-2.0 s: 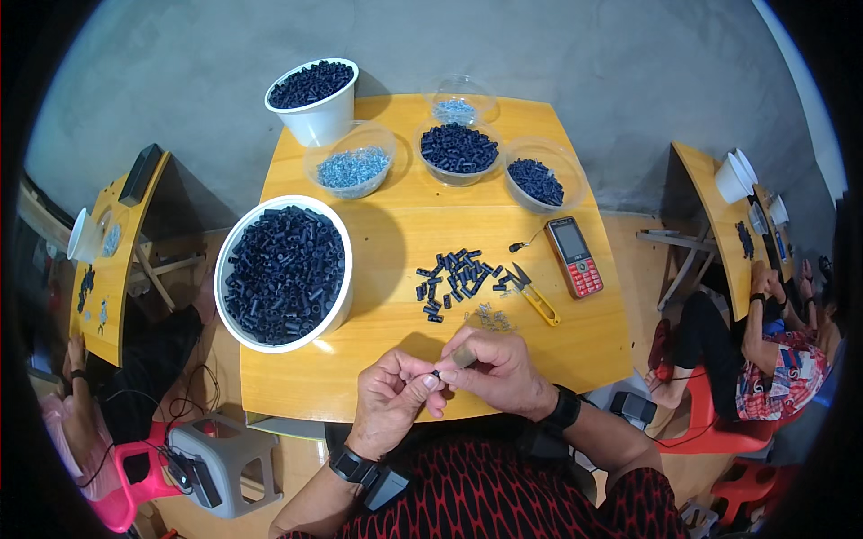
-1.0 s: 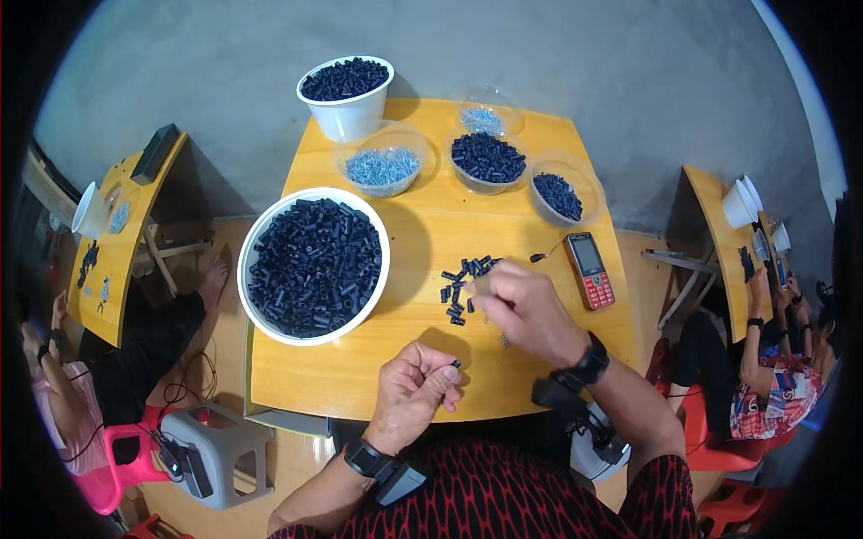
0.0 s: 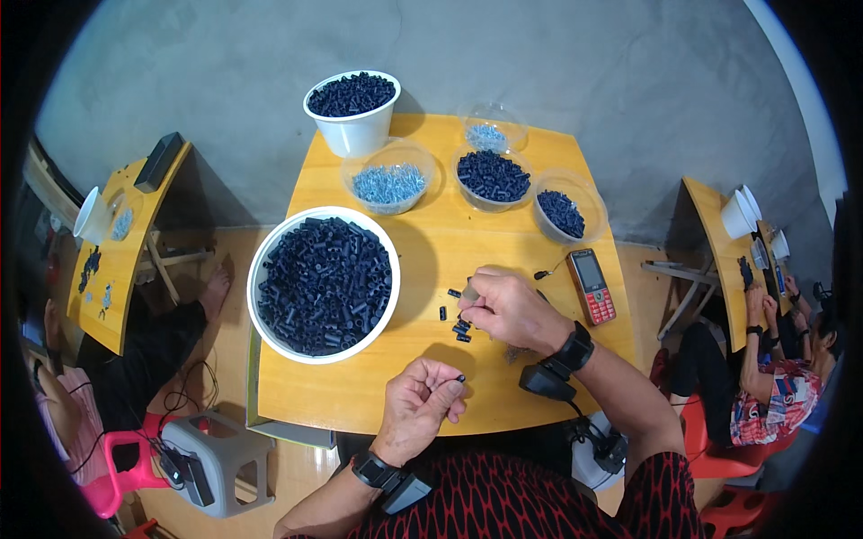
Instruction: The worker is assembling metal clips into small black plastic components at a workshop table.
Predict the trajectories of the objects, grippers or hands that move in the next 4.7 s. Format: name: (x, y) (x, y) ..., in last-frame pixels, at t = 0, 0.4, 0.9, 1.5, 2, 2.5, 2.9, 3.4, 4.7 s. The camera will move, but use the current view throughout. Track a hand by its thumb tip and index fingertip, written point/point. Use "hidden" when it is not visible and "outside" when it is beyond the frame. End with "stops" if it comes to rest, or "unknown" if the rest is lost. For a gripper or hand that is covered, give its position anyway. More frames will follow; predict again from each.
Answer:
small black plastic housing: (461, 379) (442, 369) (333, 367) (334, 367) (416, 369) (432, 375) (435, 378) (434, 382) hidden
small black plastic insert: hidden (401, 345) hidden hidden (438, 369) (438, 372) (439, 374) hidden hidden
left hand: (456, 383)/(455, 377) (440, 375)/(438, 370) (334, 366)/(331, 361) (335, 369)/(334, 359) (417, 375)/(409, 370) (428, 380)/(430, 374) (431, 380)/(431, 373) (429, 385)/(431, 379) (444, 391)/(445, 397)
right hand: (471, 312)/(473, 307) (477, 312)/(477, 309) (398, 347)/(404, 337) (392, 336)/(389, 320) (448, 373)/(440, 364) (450, 372)/(443, 365) (450, 370)/(445, 367) (448, 375)/(439, 376) (450, 411)/(447, 384)

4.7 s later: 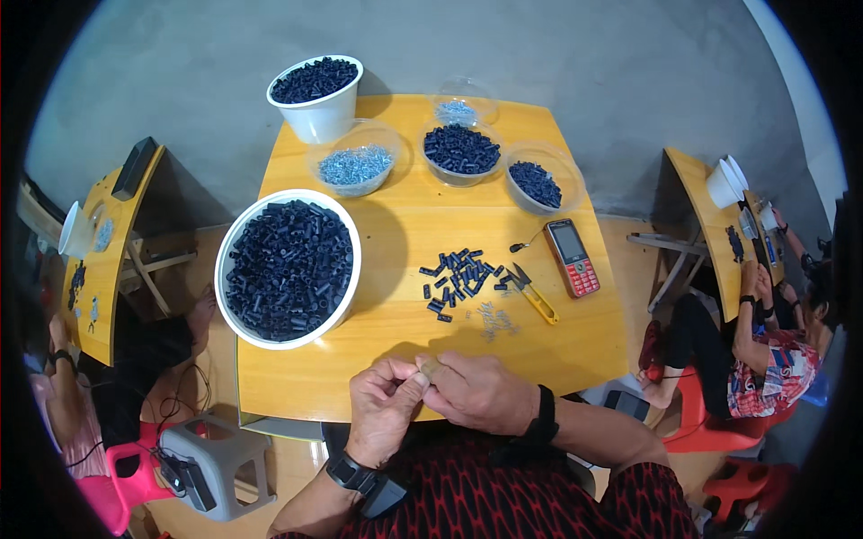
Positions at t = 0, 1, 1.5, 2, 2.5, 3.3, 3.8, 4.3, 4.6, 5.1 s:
small black plastic housing: hidden (402, 355) (401, 353) (398, 347) (193, 404) hidden hidden hidden hidden hidden
left hand: (423, 375)/(424, 380) (401, 359)/(400, 363) (401, 359)/(400, 362) (397, 358)/(394, 353) (203, 404)/(196, 398) (206, 372)/(199, 365) (294, 261)/(295, 219) (285, 242)/(297, 218) (279, 213)/(280, 205) (257, 191)/(271, 188)
right hand: (430, 395)/(424, 367) (452, 313)/(440, 300) (429, 308)/(412, 282) (490, 283)/(479, 273) (534, 360)/(533, 351) (536, 348)/(537, 348) (534, 349)/(536, 348) stops

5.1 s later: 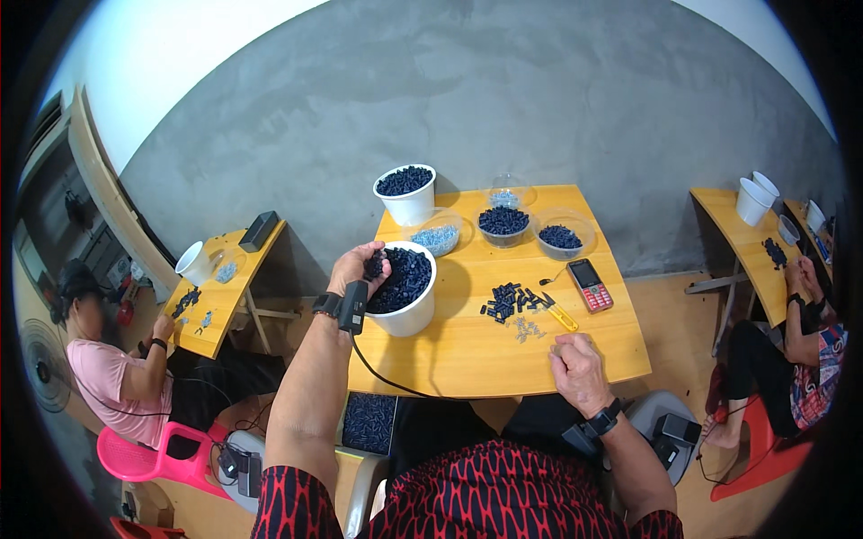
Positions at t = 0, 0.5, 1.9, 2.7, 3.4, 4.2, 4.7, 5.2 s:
handful of black plastic parts: (374, 265) (375, 261) hidden (469, 327) (463, 329) (468, 326) (466, 327) (461, 329)
left hand: (371, 245)/(380, 244) (374, 238)/(378, 242) (477, 324)/(473, 319) (474, 338)/(472, 313) (471, 353)/(461, 312) (479, 355)/(463, 314) (480, 355)/(465, 315) (461, 370)/(442, 328)

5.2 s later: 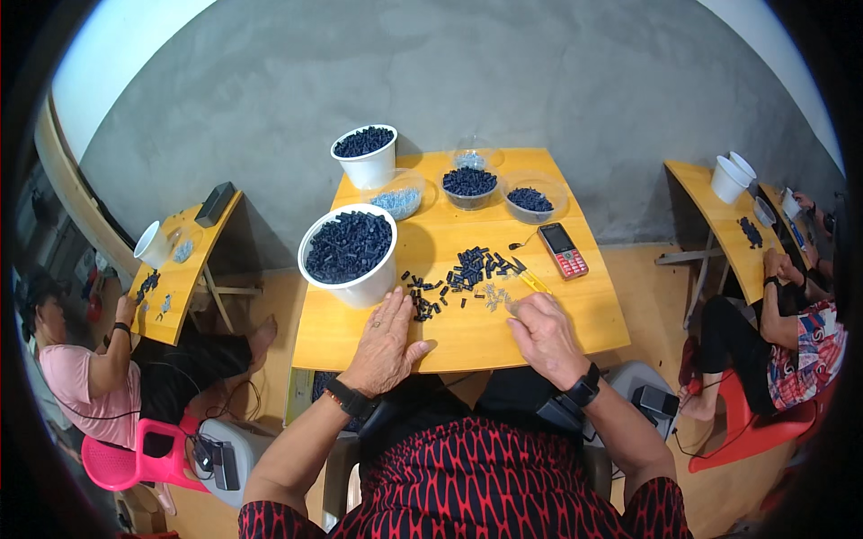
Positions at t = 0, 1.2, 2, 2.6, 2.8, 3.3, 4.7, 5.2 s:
small black plastic housing: hidden hidden hidden hidden hidden (420, 320) (442, 335) (447, 339)
left hand: (428, 344)/(406, 299) (439, 342)/(407, 302) (425, 322)/(416, 302) (424, 318)/(422, 307) (407, 323)/(402, 313) (417, 327)/(418, 326) (439, 338)/(435, 335) (441, 342)/(440, 338)
right hand: (517, 324)/(518, 315) (427, 291)/(419, 291) (573, 425)/(543, 406) (353, 480)/(315, 420) (320, 453)/(304, 421) (478, 281)/(481, 282) (452, 337)/(454, 327) (528, 303)/(528, 298)

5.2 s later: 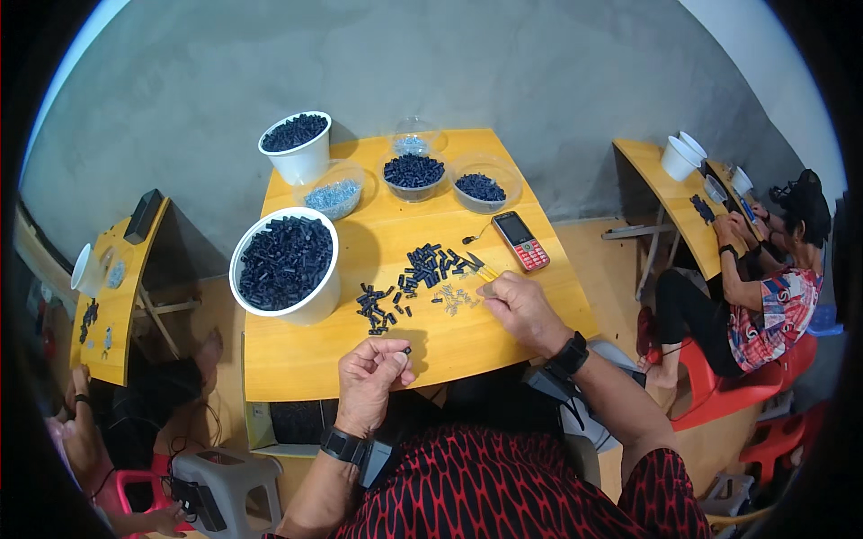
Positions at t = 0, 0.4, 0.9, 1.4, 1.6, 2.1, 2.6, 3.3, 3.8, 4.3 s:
small black plastic housing: (407, 350) (408, 349) (414, 351) (431, 357) (434, 362) (437, 364) (436, 370) (442, 378) (434, 370) (401, 344)
small metal clip: hidden hidden (447, 339) (436, 355) (438, 358) (443, 364) (443, 372) hidden hidden hidden
left hand: (401, 355)/(400, 350) (405, 353)/(402, 347) (413, 354)/(411, 346) (430, 363)/(428, 354) (433, 364)/(432, 357) (433, 369)/(433, 363) (431, 370)/(434, 366) (438, 376)/(439, 374) (431, 370)/(432, 366) (400, 346)/(397, 344)
right hand: (489, 299)/(488, 293) (479, 303)/(479, 299) (450, 337)/(446, 332) (441, 357)/(436, 348) (444, 357)/(438, 351) (448, 362)/(445, 360) (460, 374)/(464, 374) (455, 371)/(455, 373) (448, 377)/(450, 375) (442, 295)/(446, 294)

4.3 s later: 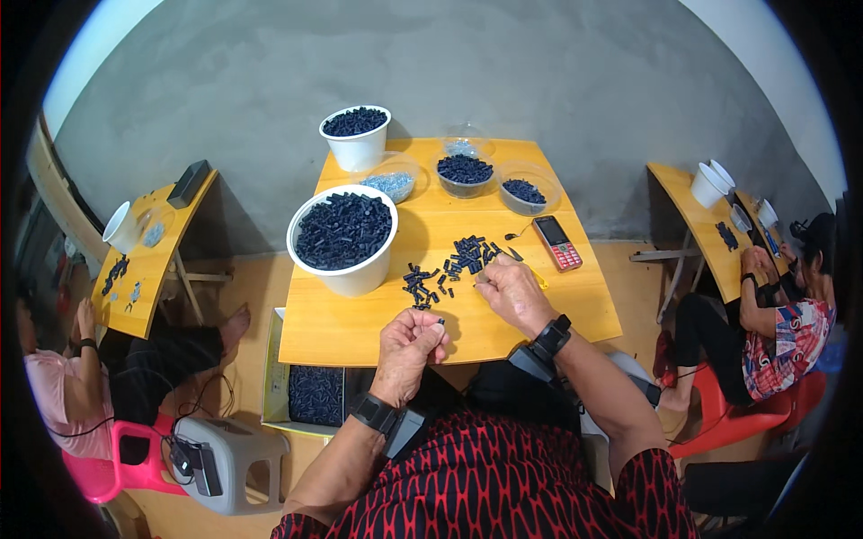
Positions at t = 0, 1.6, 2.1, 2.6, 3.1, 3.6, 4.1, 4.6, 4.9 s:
small black plastic housing: (441, 322) (463, 336) (462, 335) (463, 333) (465, 341) (470, 341) (475, 340) (474, 343) (477, 352)
left hand: (440, 324)/(437, 322) (460, 340)/(460, 335) (463, 338)/(459, 335) (457, 337)/(461, 336) (458, 342)/(464, 347) (464, 345)/(465, 346) (471, 345)/(471, 343) (471, 346)/(471, 346) (470, 352)/(474, 354)
right hand: (482, 284)/(486, 283) (476, 332)/(476, 333) (474, 333)/(482, 341) (473, 344)/(473, 330) (466, 357)/(481, 347) (471, 360)/(485, 356) (484, 357)/(486, 344) (486, 341)/(501, 341) (490, 351)/(498, 350)

